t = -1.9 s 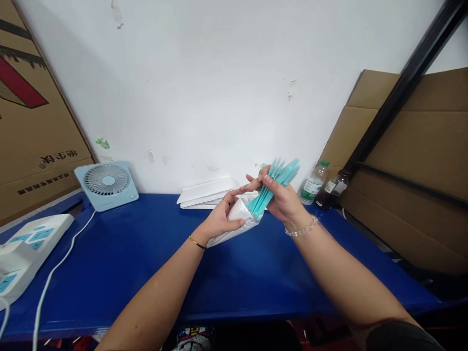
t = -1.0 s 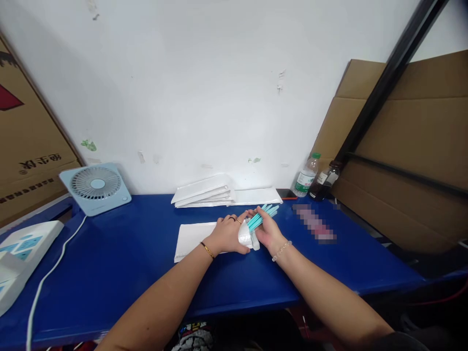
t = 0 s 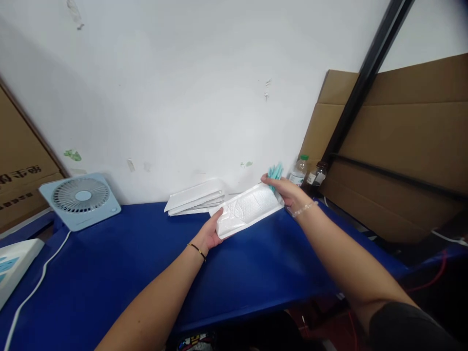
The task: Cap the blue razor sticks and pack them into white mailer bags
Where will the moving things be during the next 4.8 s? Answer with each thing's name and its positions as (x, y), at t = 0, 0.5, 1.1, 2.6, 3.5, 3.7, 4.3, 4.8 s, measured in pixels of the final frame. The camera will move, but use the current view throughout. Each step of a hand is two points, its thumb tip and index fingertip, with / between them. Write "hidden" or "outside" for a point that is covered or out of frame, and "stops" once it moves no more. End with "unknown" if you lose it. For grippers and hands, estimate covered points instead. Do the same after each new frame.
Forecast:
bunch of blue razor sticks: (274, 177) (273, 174) (279, 204) hidden hidden hidden hidden hidden
white mailer bag: (250, 209) (249, 202) (252, 219) (246, 201) (255, 198) stops
white mailer bag: (195, 192) (195, 192) (195, 192) (195, 192) (195, 192) (193, 194) (216, 217) (200, 211)
left hand: (225, 209)/(232, 213) (220, 207)/(233, 208) (221, 209)/(231, 212) (228, 216)/(231, 215) (199, 203)/(205, 204) (200, 201)/(208, 203) (207, 203)/(196, 198) (199, 195)/(187, 186)
right hand: (263, 180)/(264, 178) (273, 157)/(269, 161) (278, 193)/(268, 195) (267, 188)/(263, 170) (233, 191)/(233, 180) (218, 191)/(215, 191) (249, 242)/(240, 223) (241, 243)/(234, 225)

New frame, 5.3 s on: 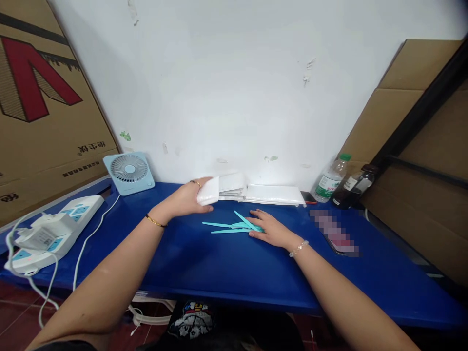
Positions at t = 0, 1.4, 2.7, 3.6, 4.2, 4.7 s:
white mailer bag: (209, 190) (167, 214) stops
bunch of blue razor sticks: (238, 226) (251, 221) stops
left hand: (211, 211)/(213, 181) (240, 215)/(235, 214) (242, 222)/(238, 219) (247, 227)/(243, 227) (244, 226)/(244, 223) (236, 214)/(234, 209)
right hand: (252, 234)/(245, 219) (265, 217)/(263, 215) (266, 224)/(269, 223) (264, 226)/(267, 227) (271, 239)/(274, 236) (275, 218)/(276, 218)

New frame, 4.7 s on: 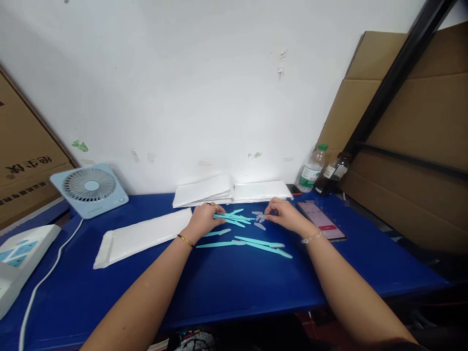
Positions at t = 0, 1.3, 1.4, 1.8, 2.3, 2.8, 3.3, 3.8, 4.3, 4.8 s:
blue razor stick: (221, 244) (221, 244) (221, 244) (221, 244) (221, 244) (221, 244) (234, 246) (232, 236) (231, 239) (237, 248)
blue razor stick: (268, 249) (268, 249) (268, 249) (268, 249) (258, 246) (236, 218) hidden hidden hidden hidden
blue razor stick: (259, 242) (255, 237) (252, 233) (241, 220) hidden hidden hidden hidden hidden hidden
left hand: (226, 220)/(223, 215) (233, 222)/(229, 222) (236, 221)/(233, 223) (231, 221)/(228, 225) (241, 229)/(241, 226) (228, 218)/(228, 218) (231, 246)/(228, 244) (228, 240)/(225, 241) (229, 241)/(225, 242) (237, 253)/(233, 250)
right hand: (266, 217)/(267, 218) (272, 244)/(274, 240) (265, 237)/(267, 235) (261, 223)/(264, 224) (276, 252)/(277, 248) (262, 223)/(264, 222) (254, 233)/(256, 235) (258, 234)/(261, 236) (261, 237)/(262, 239) (257, 244)/(257, 247)

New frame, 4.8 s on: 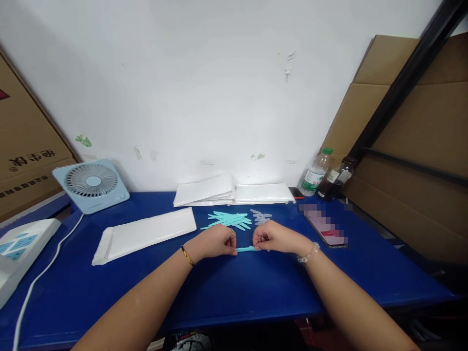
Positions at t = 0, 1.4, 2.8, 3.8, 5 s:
left hand: (238, 254)/(234, 251) (226, 223)/(226, 225) (227, 225)/(224, 230) (222, 222)/(222, 222) (224, 223)/(225, 221)
right hand: (258, 247)/(258, 249) (260, 225)/(259, 227) (257, 228)/(257, 231) (264, 225)/(264, 226) (269, 221)/(265, 219)

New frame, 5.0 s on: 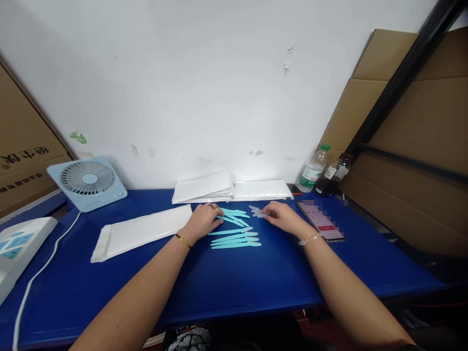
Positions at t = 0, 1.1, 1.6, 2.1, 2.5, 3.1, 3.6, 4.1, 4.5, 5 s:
left hand: (222, 219)/(223, 217) (229, 220)/(225, 221) (232, 223)/(229, 226) (226, 219)/(227, 218) (225, 221)/(223, 222) (229, 221)/(228, 222) (235, 230)/(231, 230) (227, 225)/(225, 227) (227, 220)/(225, 221) (232, 224)/(229, 225)
right hand: (268, 217)/(264, 215) (256, 220)/(256, 221) (252, 224)/(252, 225) (260, 219)/(259, 219) (261, 222)/(262, 222) (253, 222)/(253, 222) (258, 218)/(256, 219) (266, 213)/(266, 215) (256, 218)/(257, 221) (250, 224)/(248, 224)

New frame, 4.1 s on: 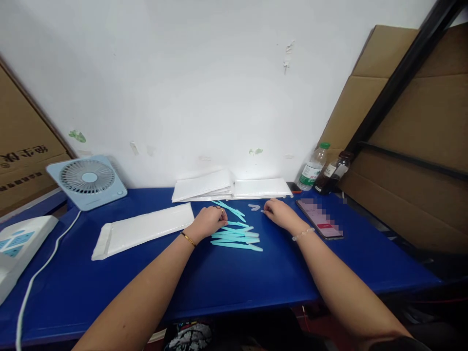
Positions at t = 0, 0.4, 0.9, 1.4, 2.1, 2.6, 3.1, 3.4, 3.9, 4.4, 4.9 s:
left hand: (227, 223)/(225, 225) (226, 218)/(224, 219) (231, 222)/(229, 223) (224, 214)/(225, 210) (223, 213)/(221, 215) (227, 215)/(225, 216) (223, 214)/(226, 210) (221, 214)/(220, 216) (223, 213)/(222, 215) (236, 250)/(236, 220) (236, 239)/(237, 232)
right hand: (266, 211)/(265, 213) (256, 216)/(256, 219) (249, 222)/(247, 222) (261, 211)/(258, 209) (261, 213)/(258, 207) (254, 216)/(251, 209) (257, 210)/(256, 211) (259, 213)/(258, 214) (256, 214)/(254, 207) (249, 247)/(242, 219) (249, 238)/(243, 232)

